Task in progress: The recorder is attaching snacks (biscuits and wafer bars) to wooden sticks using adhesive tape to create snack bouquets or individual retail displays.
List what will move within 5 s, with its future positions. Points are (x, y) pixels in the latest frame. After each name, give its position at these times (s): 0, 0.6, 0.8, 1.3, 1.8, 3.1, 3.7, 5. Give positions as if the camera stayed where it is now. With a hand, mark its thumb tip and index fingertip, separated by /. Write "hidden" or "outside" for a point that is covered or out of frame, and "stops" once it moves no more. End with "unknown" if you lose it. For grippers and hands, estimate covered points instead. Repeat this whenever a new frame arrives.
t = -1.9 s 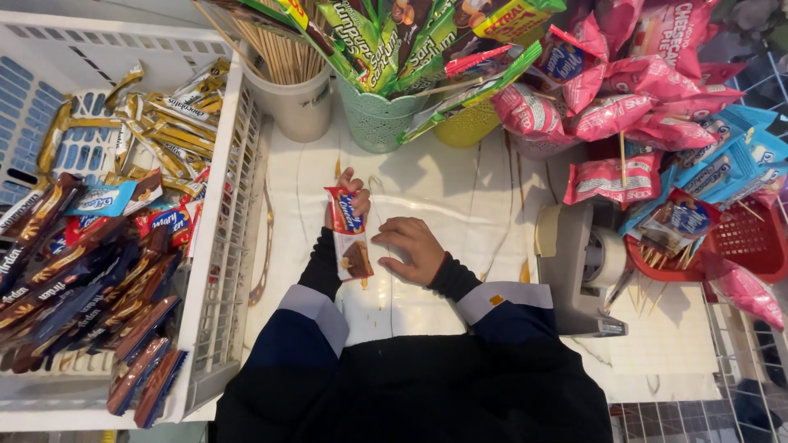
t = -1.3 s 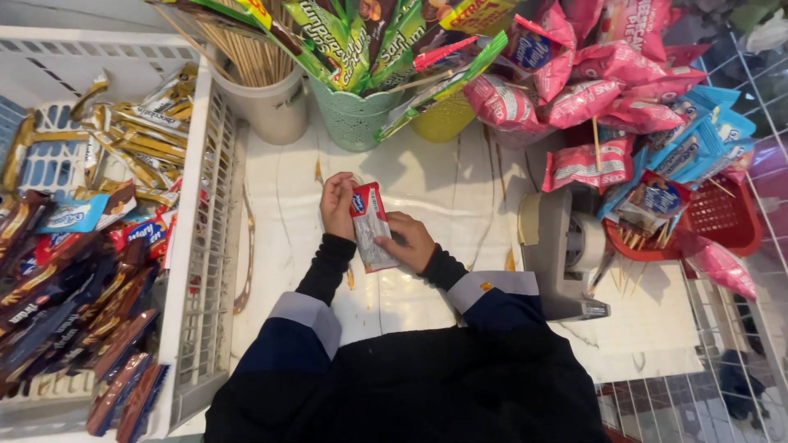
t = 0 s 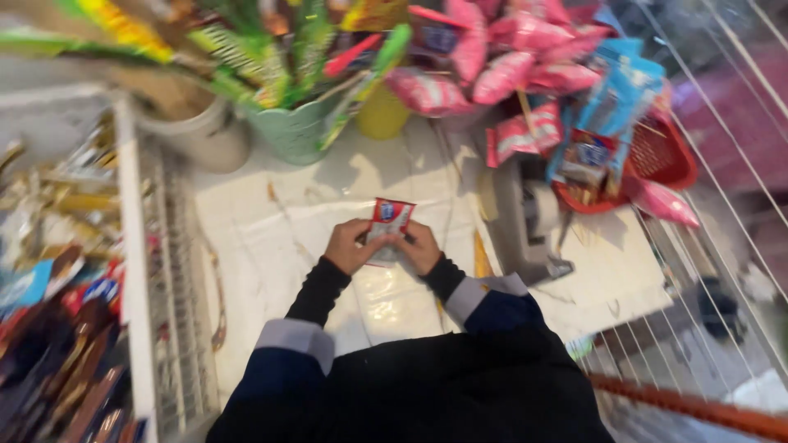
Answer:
red and white Mary Queen snack packet: (389, 226) (386, 227) (386, 228) (385, 227) (381, 230) (382, 234) (394, 228) (371, 226)
wooden skewer: hidden hidden hidden hidden hidden hidden (375, 283) (357, 286)
green Sari Gandum packet on a stick: hidden (109, 50) (109, 50) (109, 50) (58, 41) (93, 116) stops
left hand: (384, 237)/(380, 226) (162, 93)/(140, 69) (148, 61)/(123, 40) (130, 64)/(123, 64) (144, 63)/(94, 41) unknown
right hand: (389, 235)/(384, 226) (387, 227)/(383, 224) (386, 231)/(381, 227) (383, 231)/(379, 227) (379, 234)/(376, 230) (380, 238)/(376, 234) (393, 230)/(389, 219) (428, 208)/(436, 181)

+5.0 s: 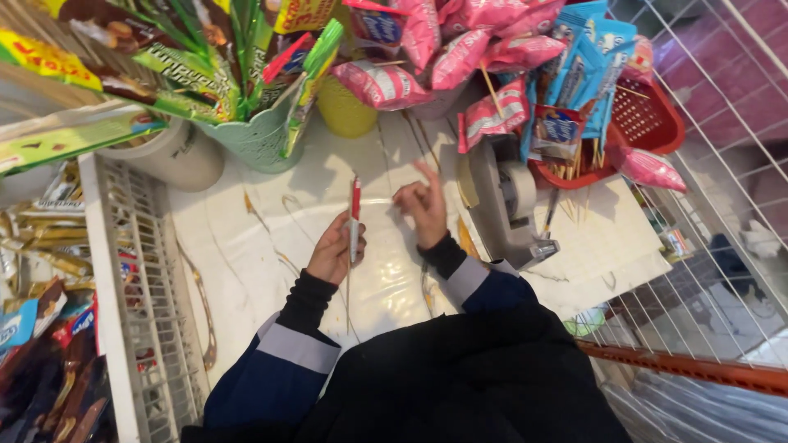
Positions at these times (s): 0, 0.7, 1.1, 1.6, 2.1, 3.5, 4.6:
red and white Mary Queen snack packet: (355, 219) (343, 219) (335, 225) (337, 207) (343, 208) stops
wooden skewer: (348, 281) (340, 275) (339, 284) (360, 267) stops
piece of clear tape: hidden hidden hidden hidden (547, 246) (545, 275) (496, 305)
left hand: (349, 230)/(357, 210) (345, 233)/(355, 209) (340, 232)/(357, 218) (333, 222)/(339, 207) (343, 224)/(342, 204) (345, 222)/(343, 203) (348, 227)/(344, 206)
right hand: (405, 192)/(410, 164) (554, 157)/(561, 148) (554, 171)/(562, 158) (564, 239)/(558, 235) (548, 238)/(548, 239) (574, 268)/(571, 279) (505, 301)/(505, 308)

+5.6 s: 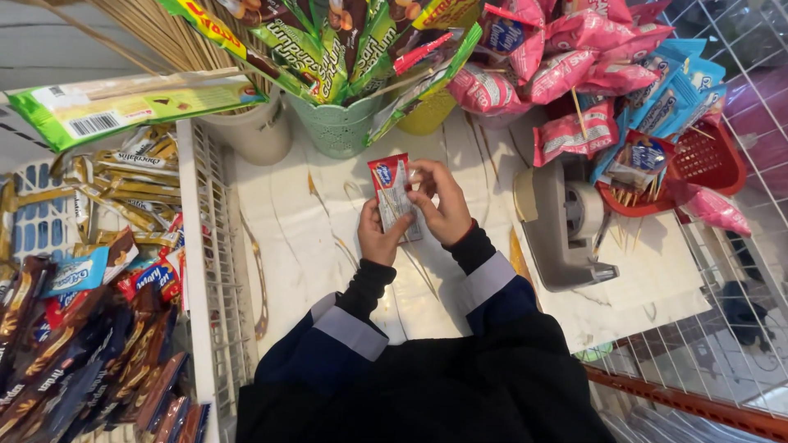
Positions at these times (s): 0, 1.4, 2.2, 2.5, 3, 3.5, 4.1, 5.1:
red and white Mary Queen snack packet: (395, 198) (406, 204) (415, 209) (413, 209) (407, 202) stops
left hand: (408, 217)/(389, 196) (414, 222)/(402, 202) (422, 227)/(410, 204) (420, 227)/(410, 204) (422, 228)/(406, 201) (420, 226)/(403, 199) stops

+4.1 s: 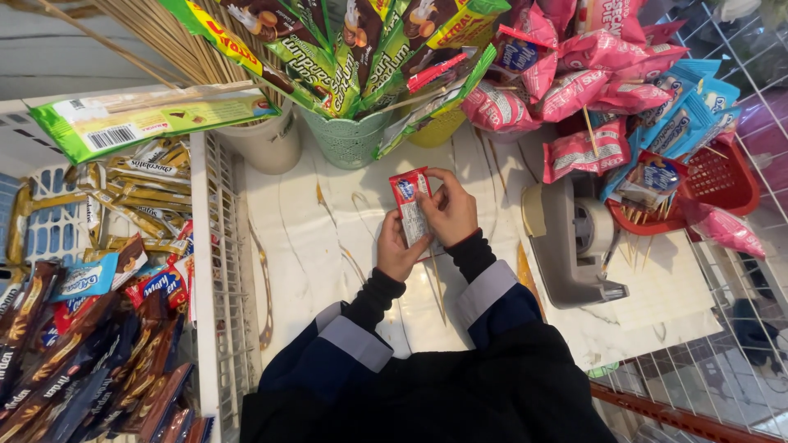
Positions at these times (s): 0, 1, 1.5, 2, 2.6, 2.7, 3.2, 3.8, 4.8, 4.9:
right hand: (419, 194)/(426, 174) (415, 193)/(421, 182) (421, 182)/(424, 200) (414, 190)/(411, 192) (411, 195)/(409, 189) (408, 199)/(408, 189) (405, 215)/(399, 179) (404, 207)/(398, 182) (416, 199)/(410, 178) (416, 200)/(410, 179)

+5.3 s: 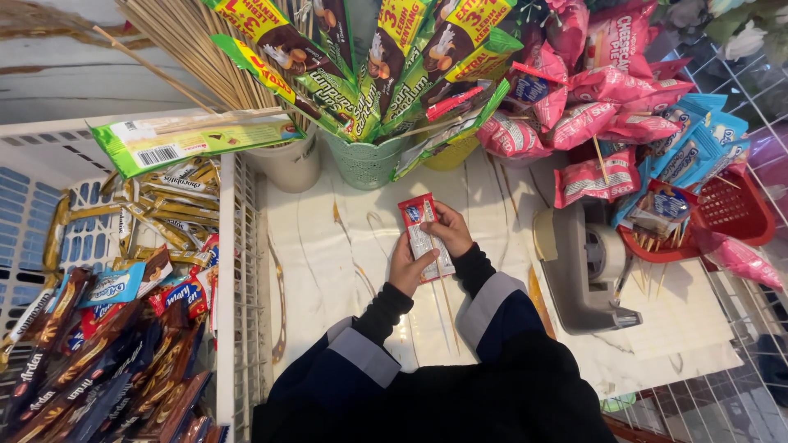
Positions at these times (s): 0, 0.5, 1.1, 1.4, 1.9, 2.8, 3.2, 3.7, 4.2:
red and white Mary Queen snack packet: (426, 237) (425, 237) (428, 230) (442, 224) outside (713, 182) hidden hidden hidden
wooden skewer: (445, 292) (443, 290) (409, 282) (416, 277) (748, 243) hidden hidden hidden hidden
red and white Mary Queen snack packet: (176, 297) (176, 297) (176, 297) (176, 297) (176, 297) (176, 297) (176, 297) (183, 251) (123, 223)
left hand: (436, 251)/(426, 227) (433, 249)/(424, 227) (412, 237)/(426, 246) (426, 248)/(444, 240) (420, 230)/(437, 222) (418, 238)/(422, 223) (317, 339)/(311, 304) (197, 271)/(187, 236) (115, 246)/(105, 241)
right hand: (425, 225)/(419, 206) (423, 225)/(418, 207) (435, 218)/(420, 202) (451, 215)/(447, 198) outside (632, 237)/(652, 222) (363, 263)/(351, 243) stops

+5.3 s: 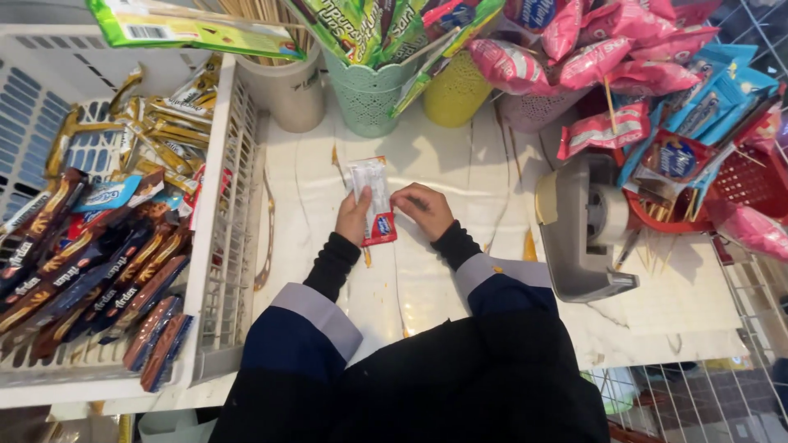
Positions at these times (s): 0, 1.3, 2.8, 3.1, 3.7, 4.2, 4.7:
red and white Mary Queen snack packet: (371, 202) (387, 240) hidden hidden hidden hidden (383, 213)
green Sari Gandum packet on a stick: (195, 30) (195, 30) outside outside outside outside outside
left hand: (368, 187)/(383, 181) (384, 201)/(389, 188) (382, 192)/(384, 169) stops
right hand: (398, 201)/(394, 199) (294, 136)/(278, 111) outside outside outside outside outside

